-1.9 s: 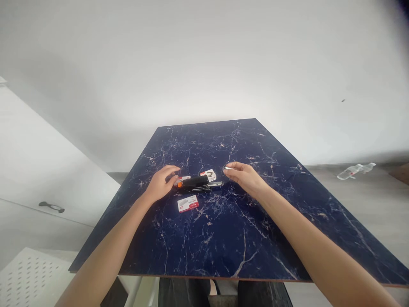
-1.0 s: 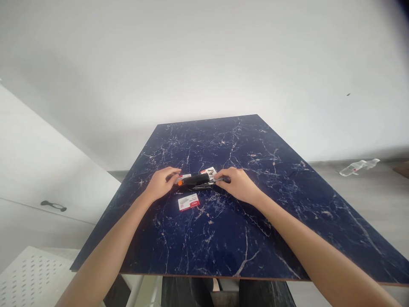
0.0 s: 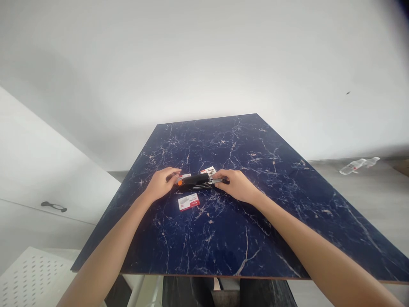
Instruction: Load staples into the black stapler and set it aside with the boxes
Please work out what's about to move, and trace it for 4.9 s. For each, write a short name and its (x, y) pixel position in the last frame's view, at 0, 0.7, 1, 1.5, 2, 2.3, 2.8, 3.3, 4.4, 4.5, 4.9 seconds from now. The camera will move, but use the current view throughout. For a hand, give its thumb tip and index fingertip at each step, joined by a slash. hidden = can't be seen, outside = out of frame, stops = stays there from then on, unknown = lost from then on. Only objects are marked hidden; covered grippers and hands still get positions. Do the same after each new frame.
black stapler with orange tab: (197, 181) (197, 181) (197, 181) (196, 185) (215, 181) (215, 181) (212, 184) stops
red and white staple box: (189, 201) (189, 201) (189, 201) (189, 201) (190, 201) (190, 200) (204, 195) (204, 195) hidden hidden hidden
red and white staple box: (185, 176) (185, 176) (185, 176) (185, 176) (185, 176) (185, 176) (189, 180) (192, 183) (204, 193) stops
left hand: (178, 175)/(182, 171) (179, 175)/(182, 172) (179, 182)/(185, 176) (187, 191)/(190, 180) (205, 195)/(209, 195) (196, 206)/(200, 192) (194, 189)/(200, 180) (190, 189)/(193, 177) (205, 207)/(207, 179) stops
right hand: (218, 183)/(213, 180) (218, 184)/(213, 181) (222, 181)/(231, 183) (206, 206)/(215, 204) (223, 177)/(225, 178) (220, 173)/(222, 172) (213, 181)/(219, 181) (212, 180)/(219, 183) (212, 180)/(219, 184) stops

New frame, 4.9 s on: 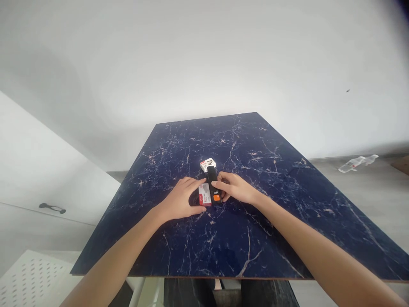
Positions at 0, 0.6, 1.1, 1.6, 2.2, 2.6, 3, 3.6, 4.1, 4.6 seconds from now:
black stapler with orange tab: (213, 185) (214, 184) (214, 185) (214, 185) (214, 185) (214, 184) (214, 184) (214, 183) (213, 180) (235, 164)
red and white staple box: (204, 194) (204, 193) (204, 193) (204, 193) (205, 195) (205, 194) (205, 194) (205, 194) (205, 194) (228, 177)
white staple box with black picture: (208, 164) (205, 166) (203, 174) (203, 176) (203, 177) (203, 177) (203, 177) (203, 176) (203, 177) (225, 163)
left hand: (206, 208)/(208, 180) (202, 177)/(207, 168) (204, 191)/(207, 172) (205, 210)/(208, 172) (208, 214)/(207, 170) (205, 211)/(206, 169) (205, 210)/(206, 170) (205, 210)/(205, 169) (205, 209)/(205, 169) (228, 189)/(226, 155)
right hand: (213, 182)/(221, 187) (215, 175)/(219, 187) (215, 175)/(220, 188) (215, 175)/(219, 187) (215, 175)/(219, 187) (215, 175)/(219, 187) (215, 175)/(219, 187) (215, 176)/(220, 187) (212, 185)/(217, 178) (236, 170)/(237, 158)

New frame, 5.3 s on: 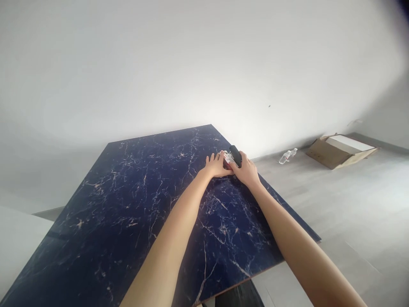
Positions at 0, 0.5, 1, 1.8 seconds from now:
left hand: (236, 172)/(224, 150) (236, 172)/(223, 150) (202, 184)/(202, 172) (131, 199)/(132, 190)

